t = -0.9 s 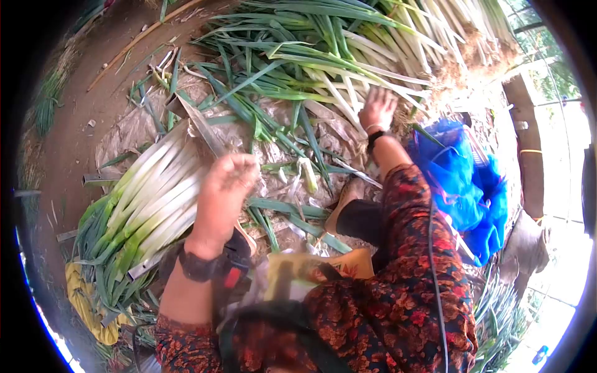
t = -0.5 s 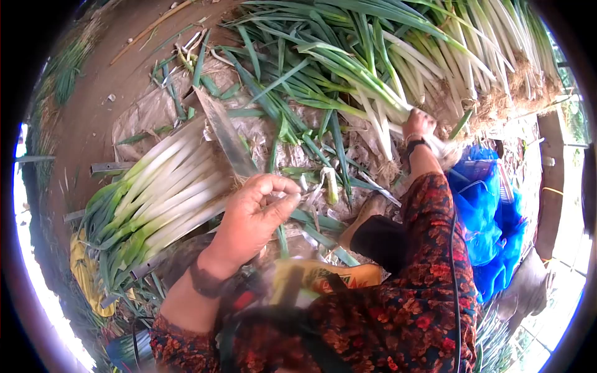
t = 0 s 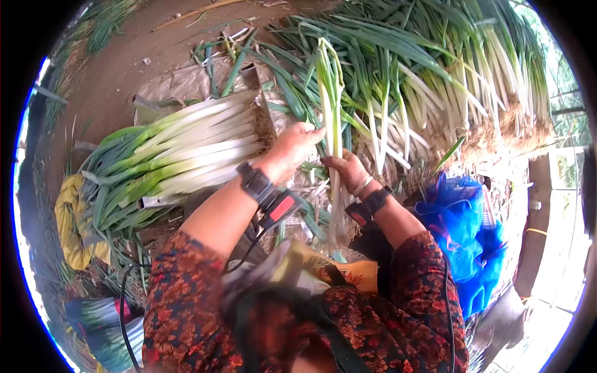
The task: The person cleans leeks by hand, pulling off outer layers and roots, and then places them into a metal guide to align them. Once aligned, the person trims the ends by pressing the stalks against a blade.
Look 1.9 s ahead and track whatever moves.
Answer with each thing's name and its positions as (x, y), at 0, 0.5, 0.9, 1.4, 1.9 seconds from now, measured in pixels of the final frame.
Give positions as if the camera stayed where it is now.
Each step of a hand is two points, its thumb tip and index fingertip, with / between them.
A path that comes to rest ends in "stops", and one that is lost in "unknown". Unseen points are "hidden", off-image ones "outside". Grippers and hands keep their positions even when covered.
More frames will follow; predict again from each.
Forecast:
small bunch of leeks: (332, 121) (289, 104) (278, 108) (243, 119) (244, 125)
left hand: (322, 129)/(324, 133) (311, 128)/(307, 122) (286, 120)/(298, 98) (211, 85)/(218, 81) (206, 86)/(217, 79)
right hand: (325, 161)/(325, 158) (317, 160)/(314, 172) (334, 70)/(322, 73) (392, 181)/(397, 181) (330, 207)/(335, 192)

